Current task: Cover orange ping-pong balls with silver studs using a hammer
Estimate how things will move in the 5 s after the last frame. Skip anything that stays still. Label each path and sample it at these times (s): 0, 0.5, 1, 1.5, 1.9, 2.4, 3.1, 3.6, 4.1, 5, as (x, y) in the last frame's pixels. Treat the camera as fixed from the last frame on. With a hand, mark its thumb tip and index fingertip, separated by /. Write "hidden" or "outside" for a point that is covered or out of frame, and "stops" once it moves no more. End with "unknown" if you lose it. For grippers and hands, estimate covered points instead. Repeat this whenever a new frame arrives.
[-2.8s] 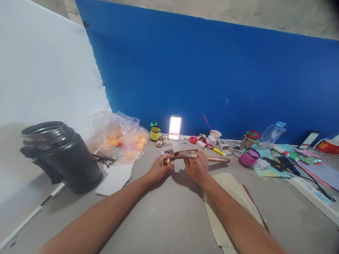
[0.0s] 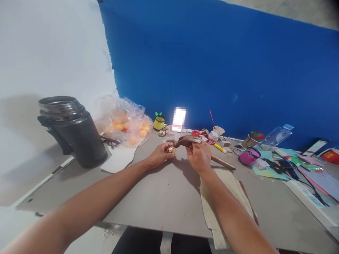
wooden-handled claw hammer: (202, 152) (200, 153) (206, 154) (212, 155) (213, 156) stops
orange ping-pong ball with silver studs: (170, 150) (171, 151) (173, 152) (172, 149) (172, 151) (170, 151) (170, 153) (170, 154) (162, 146) hidden
left hand: (176, 157)/(177, 148) (175, 158)/(176, 151) (177, 158)/(177, 150) (178, 152)/(177, 150) (178, 154)/(177, 149) (176, 154)/(174, 155) (177, 157)/(176, 158) (177, 159)/(176, 158) (169, 145)/(169, 147) (174, 144)/(172, 146)
right hand: (188, 145)/(188, 144) (186, 146)/(186, 145) (191, 146)/(192, 142) (193, 148)/(193, 145) (194, 148)/(194, 145) (185, 147)/(182, 148) (181, 142)/(180, 144) (178, 135)/(175, 140) (179, 141)/(177, 144) (178, 142)/(176, 144)

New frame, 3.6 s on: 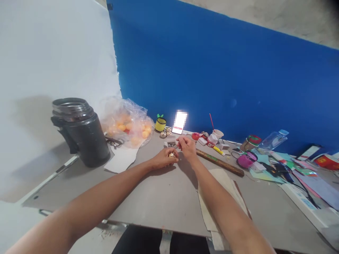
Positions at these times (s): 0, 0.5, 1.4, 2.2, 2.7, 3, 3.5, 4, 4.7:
orange ping-pong ball with silver studs: (172, 155) (164, 148) hidden hidden hidden (166, 154) (166, 154) (166, 154) (170, 150)
left hand: (178, 161)/(177, 160) (171, 147)/(171, 149) (175, 146)/(173, 148) (171, 142)/(172, 144) (180, 149)/(177, 150) (174, 147)/(170, 150) (173, 146)/(171, 150) (172, 145)/(173, 148) (172, 145)/(173, 145)
right hand: (180, 137)/(176, 142) (180, 143)/(178, 146) (179, 144)/(177, 146) (179, 145)/(177, 146) (180, 144)/(177, 146) (175, 147)/(173, 149) (171, 149)/(171, 150) (174, 147)/(173, 148) (177, 146)/(177, 147)

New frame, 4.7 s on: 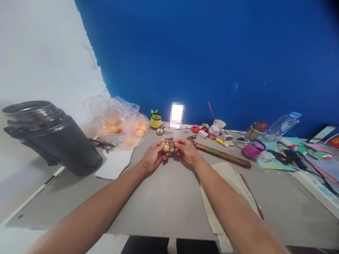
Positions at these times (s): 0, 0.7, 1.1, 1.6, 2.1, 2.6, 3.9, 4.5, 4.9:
left hand: (167, 143)/(169, 142) (173, 150)/(172, 142) (172, 153)/(172, 144) (171, 153)/(171, 143) (171, 153)/(171, 144) (172, 154)/(171, 144) (169, 144)/(171, 142) (172, 147)/(172, 150) (171, 147)/(171, 153)

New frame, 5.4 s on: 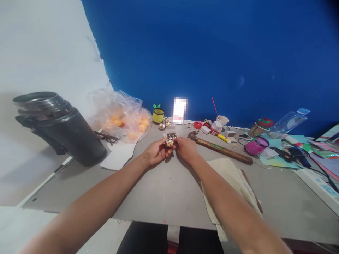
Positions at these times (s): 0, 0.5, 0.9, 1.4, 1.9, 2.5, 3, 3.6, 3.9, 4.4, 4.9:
wooden-handled claw hammer: (219, 148) (219, 148) (219, 148) (219, 148) (219, 148) (218, 150) (206, 133) (202, 137) stops
left hand: (167, 137)/(175, 141) (166, 136)/(172, 140) (168, 138)/(170, 138) (170, 139)/(170, 139) (168, 139)/(171, 137) (172, 144)/(171, 138) (175, 147)/(174, 142) stops
right hand: (177, 144)/(175, 144) (175, 138)/(175, 139) (172, 140)/(174, 140) (172, 142)/(174, 142) (183, 133)/(184, 134) (195, 142)/(198, 140) (189, 128)/(193, 122) (181, 132)/(184, 126) (183, 131)/(186, 125) (182, 132)/(185, 126) (184, 131)/(187, 124)

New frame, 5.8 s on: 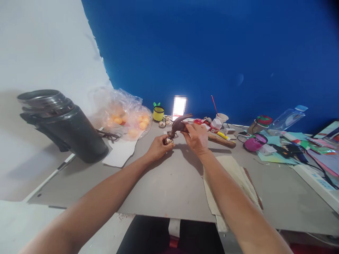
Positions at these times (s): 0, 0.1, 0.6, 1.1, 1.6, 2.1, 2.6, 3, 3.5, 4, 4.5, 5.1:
left hand: (174, 145)/(173, 142) (173, 145)/(174, 141) (173, 146)/(174, 141) (174, 145)/(173, 141) (175, 143)/(172, 139) (175, 142)/(170, 139) (174, 144)/(173, 139) (174, 145)/(171, 139) (172, 145)/(170, 137) (174, 144)/(171, 137) (172, 144)/(169, 133) (173, 144)/(169, 136)

